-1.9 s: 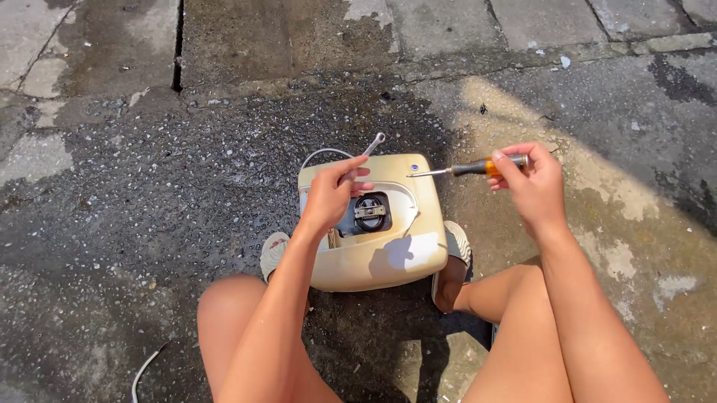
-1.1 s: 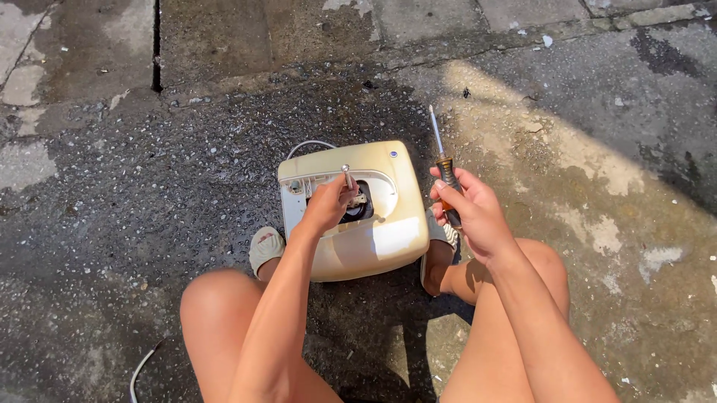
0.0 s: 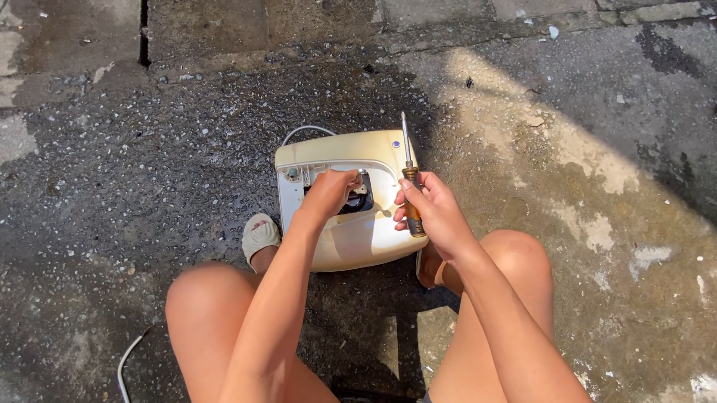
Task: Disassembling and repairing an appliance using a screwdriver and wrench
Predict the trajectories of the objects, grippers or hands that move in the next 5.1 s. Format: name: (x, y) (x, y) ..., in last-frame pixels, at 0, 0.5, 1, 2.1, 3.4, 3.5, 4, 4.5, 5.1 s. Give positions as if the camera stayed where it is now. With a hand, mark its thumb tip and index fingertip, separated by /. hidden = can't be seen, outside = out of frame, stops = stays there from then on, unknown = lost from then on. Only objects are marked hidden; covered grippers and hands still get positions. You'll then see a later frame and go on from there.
screwdriver with orange and black handle: (411, 174) (406, 180) (386, 215) (363, 193) (372, 189) (370, 188) (375, 179) (380, 167) (373, 161)
small silver wrench: (360, 177) (359, 177) (355, 179) (345, 180) (349, 185) (348, 184) (348, 179) (354, 177) (348, 167)
left hand: (353, 187)/(351, 188) (353, 185)/(353, 185) (354, 184)/(353, 186) (345, 189)/(351, 189) (333, 219)/(312, 211) stops
right hand: (405, 183)/(402, 182) (402, 182)/(396, 186) (378, 211)/(380, 211) (346, 170)/(364, 186) (348, 174)/(367, 183) (347, 174)/(367, 183) (349, 173)/(372, 176) (359, 175)/(374, 169) (349, 157)/(357, 167)

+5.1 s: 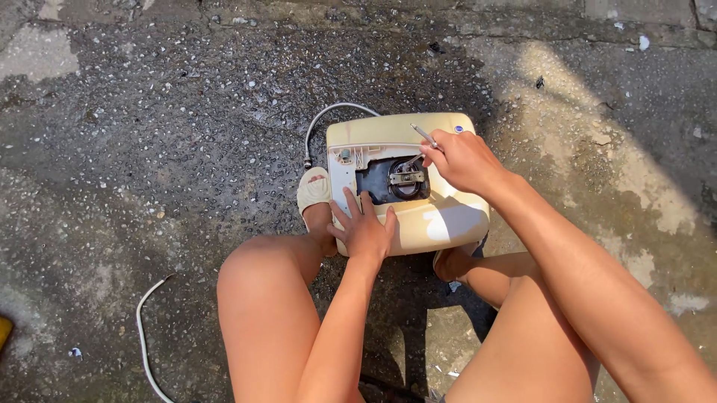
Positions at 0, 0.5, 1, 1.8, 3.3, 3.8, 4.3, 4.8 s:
screwdriver with orange and black handle: (450, 157) (452, 180) (442, 183) (445, 183) (453, 169) (445, 183) (425, 183) (424, 190)
small silver wrench: (420, 158) (426, 170) (419, 172) (415, 173) (422, 162) (420, 170) (407, 174) (399, 174)
right hand: (426, 148)/(430, 159) (432, 160)/(433, 180) (428, 157)/(432, 175) (421, 164)/(436, 169) (429, 149)/(443, 163) (430, 157)/(439, 169) (412, 166)/(423, 172) (413, 161)/(420, 185)

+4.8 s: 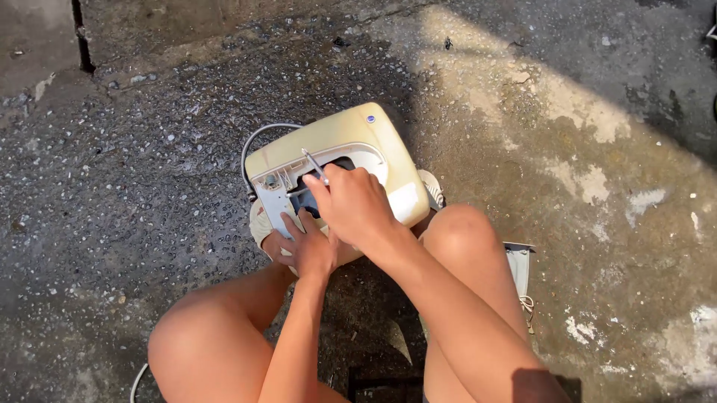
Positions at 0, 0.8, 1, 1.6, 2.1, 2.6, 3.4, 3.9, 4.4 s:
screwdriver with orange and black handle: (337, 197) (544, 360) (568, 392) (458, 182) (375, 178) (371, 174) (358, 177) (357, 172) (360, 164)
small silver wrench: (307, 190) (550, 324) (568, 347) (413, 171) (346, 175) (343, 173) (337, 179) stops
left hand: (329, 225)/(301, 208) (352, 216)/(310, 209) (347, 216)/(307, 208) (353, 219)/(318, 200) (345, 202)/(331, 178) (347, 206)/(334, 179) stops
right hand: (314, 174)/(334, 192) (556, 332)/(542, 331) (590, 364)/(565, 359) (435, 157)/(431, 170) (351, 159)/(358, 177) (347, 156)/(355, 170) (339, 156)/(350, 173) (335, 160)/(353, 171) (337, 162)/(353, 163)

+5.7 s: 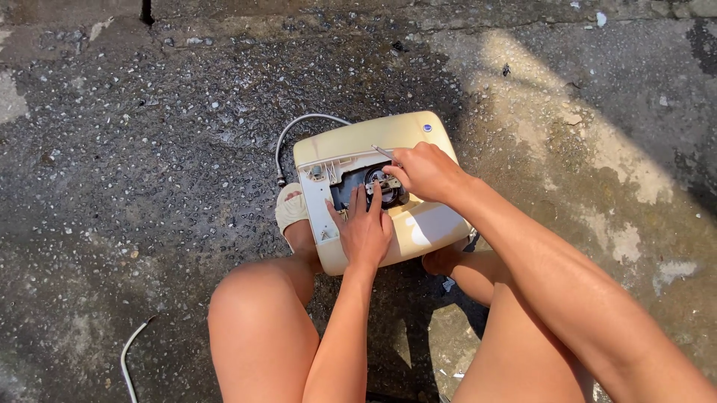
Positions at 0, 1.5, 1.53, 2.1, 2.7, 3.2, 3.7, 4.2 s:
screwdriver with orange and black handle: (417, 170) (412, 204) (411, 203) (418, 194) (426, 190) (429, 168) (424, 160) (421, 169)
right hand: (391, 171)/(401, 171) (404, 171)/(415, 180) (403, 171)/(415, 179) (402, 169)/(424, 171) (400, 176)/(418, 173) (401, 172)/(412, 161) (396, 166)/(401, 154) (395, 165)/(411, 169)

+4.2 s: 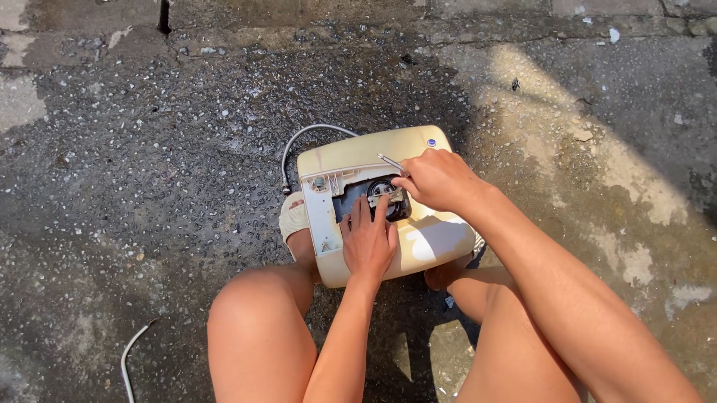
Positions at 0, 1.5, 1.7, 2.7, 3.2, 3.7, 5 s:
screwdriver with orange and black handle: (425, 184) (415, 209) (411, 209) (426, 186) (416, 178) (434, 180) (423, 183)
right hand: (399, 179)/(414, 183) (395, 183)/(402, 202) (390, 183)/(401, 198) (397, 190)/(406, 178) (389, 186)/(394, 178) (402, 168)/(412, 188) (398, 190)/(404, 182)

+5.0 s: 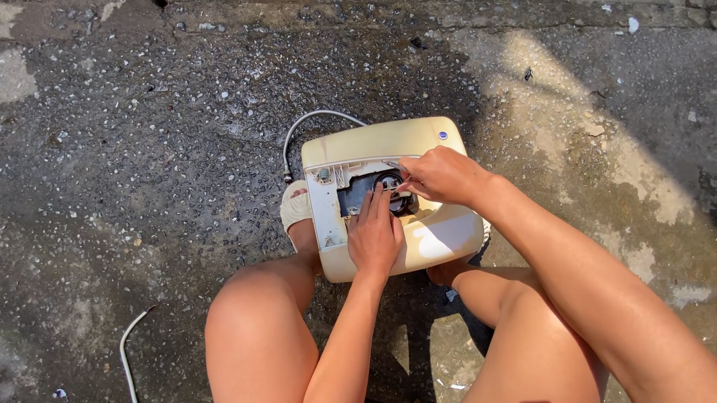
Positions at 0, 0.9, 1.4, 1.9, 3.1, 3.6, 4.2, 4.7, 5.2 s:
screwdriver with orange and black handle: (434, 179) (433, 195) (423, 198) (427, 185) (428, 187) (436, 176) (433, 190) (424, 195) (412, 199)
right hand: (408, 186)/(414, 178) (408, 169)/(409, 195) (402, 178)/(413, 186) (397, 185)/(410, 183) (405, 177)/(414, 186) (404, 181)/(413, 183) (412, 169)/(413, 178) (413, 171)/(416, 183) (402, 177)/(410, 184)

